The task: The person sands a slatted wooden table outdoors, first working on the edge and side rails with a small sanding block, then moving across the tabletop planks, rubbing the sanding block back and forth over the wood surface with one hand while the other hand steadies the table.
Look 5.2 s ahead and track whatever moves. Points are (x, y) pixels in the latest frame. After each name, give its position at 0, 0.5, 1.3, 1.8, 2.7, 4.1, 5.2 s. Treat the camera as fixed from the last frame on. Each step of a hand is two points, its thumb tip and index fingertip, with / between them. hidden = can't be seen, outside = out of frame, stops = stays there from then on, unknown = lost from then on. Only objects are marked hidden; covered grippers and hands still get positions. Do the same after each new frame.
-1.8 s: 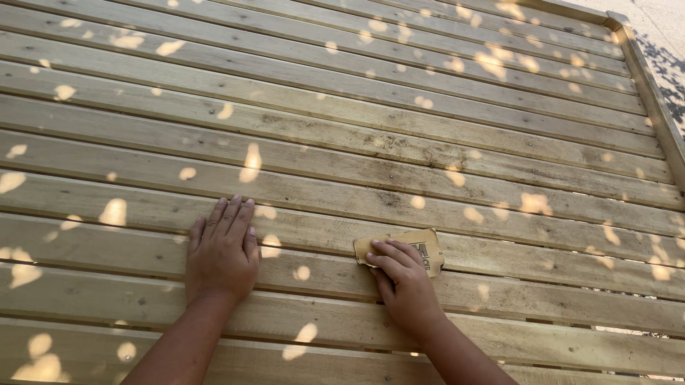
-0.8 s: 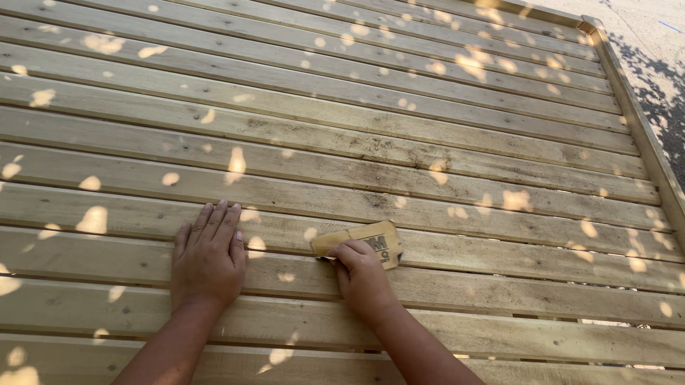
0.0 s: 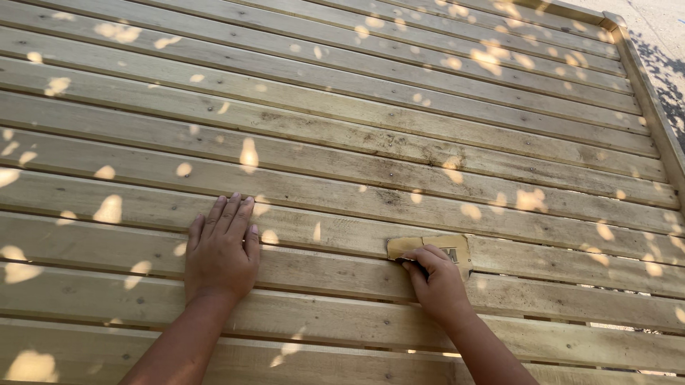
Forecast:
tan sandpaper sanding block: (430, 256) (380, 244) (416, 251) (366, 242) (424, 249) (364, 239) (262, 217)
left hand: (251, 228)/(246, 199) (252, 228)/(246, 199) (251, 231)/(248, 201) (250, 228)/(248, 199) (251, 226)/(248, 200) (156, 236)/(155, 212) (171, 231)/(166, 206)
right hand: (402, 262)/(401, 256) (357, 257)/(353, 251) (386, 262)/(385, 256) (345, 257)/(342, 250) (396, 265)/(392, 258) (339, 257)/(334, 251) (251, 243)/(238, 238)

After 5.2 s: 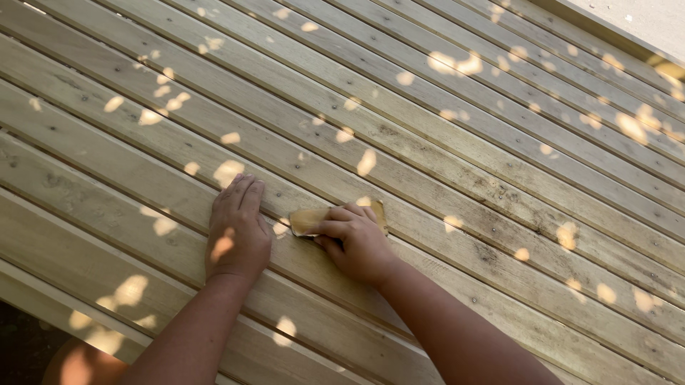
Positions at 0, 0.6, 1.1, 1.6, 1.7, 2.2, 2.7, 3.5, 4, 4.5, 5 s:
tan sandpaper sanding block: (339, 221) (406, 257) (395, 254) (357, 231) (331, 215) (420, 268) (358, 231) (375, 213) (390, 220) (479, 269) (348, 195)
right hand: (322, 244)/(311, 234) (371, 273)/(373, 265) (362, 259)/(367, 259) (320, 240)/(325, 239) (298, 227)/(303, 224) (376, 269)/(387, 272) (321, 240)/(326, 236) (345, 211)/(351, 212) (347, 220)/(351, 212) (438, 271)/(443, 265) (319, 205)/(321, 198)

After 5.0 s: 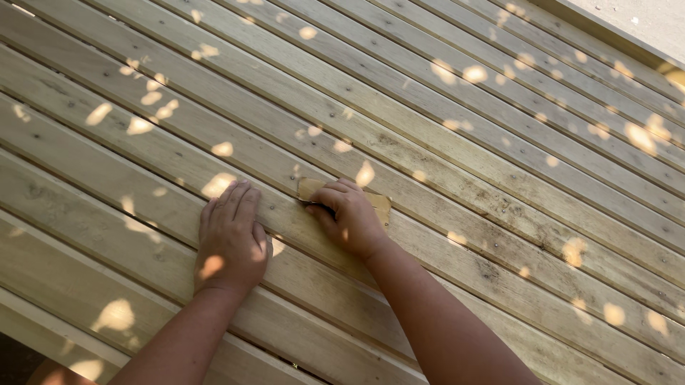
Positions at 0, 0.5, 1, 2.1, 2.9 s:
tan sandpaper sanding block: (345, 202) (392, 230) (427, 235) (390, 205) (410, 225)
right hand: (315, 212)/(317, 205) (357, 236)/(358, 230) (392, 233)/(393, 220) (354, 199)/(351, 191) (358, 202)/(359, 199)

